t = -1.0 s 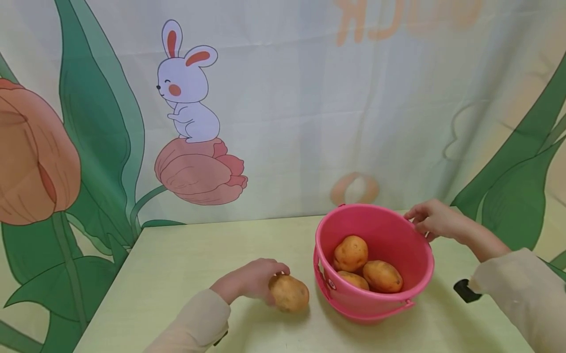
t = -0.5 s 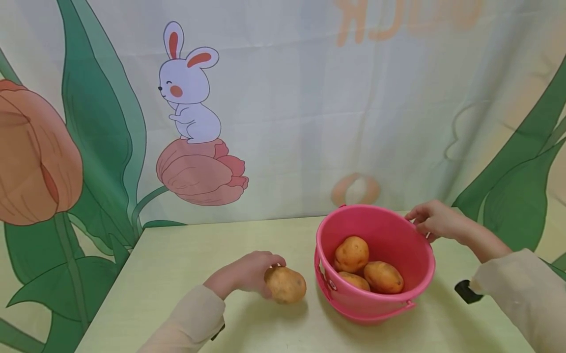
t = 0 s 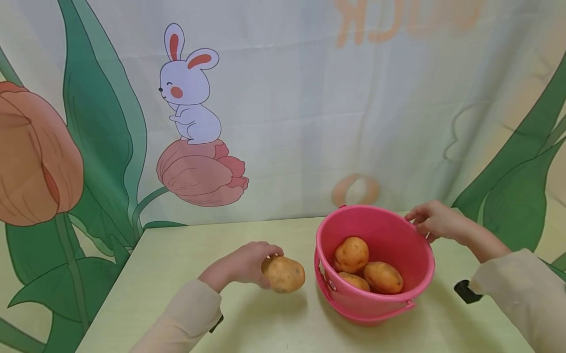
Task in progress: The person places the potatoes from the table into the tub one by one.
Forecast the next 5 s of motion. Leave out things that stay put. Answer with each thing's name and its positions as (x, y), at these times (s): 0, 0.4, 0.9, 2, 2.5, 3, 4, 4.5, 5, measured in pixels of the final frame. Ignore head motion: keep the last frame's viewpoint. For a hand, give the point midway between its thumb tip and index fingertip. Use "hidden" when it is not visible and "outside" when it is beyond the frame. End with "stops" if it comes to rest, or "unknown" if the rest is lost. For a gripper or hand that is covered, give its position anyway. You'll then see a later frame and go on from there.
yellow-brown potato: (284, 274) (282, 263) (284, 255) (304, 240) (322, 240) (337, 244) (356, 251) (361, 258) (364, 263)
left hand: (277, 265) (276, 256) (278, 248) (296, 234) (313, 232) (327, 235) (345, 242) (350, 249) (353, 253)

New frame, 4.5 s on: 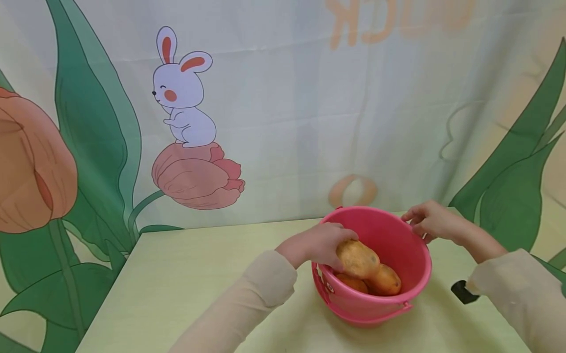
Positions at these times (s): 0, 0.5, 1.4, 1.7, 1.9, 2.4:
yellow-brown potato: (357, 259) (360, 264) (365, 270) (362, 277) stops
left hand: (346, 250) (350, 254) (354, 258) stops

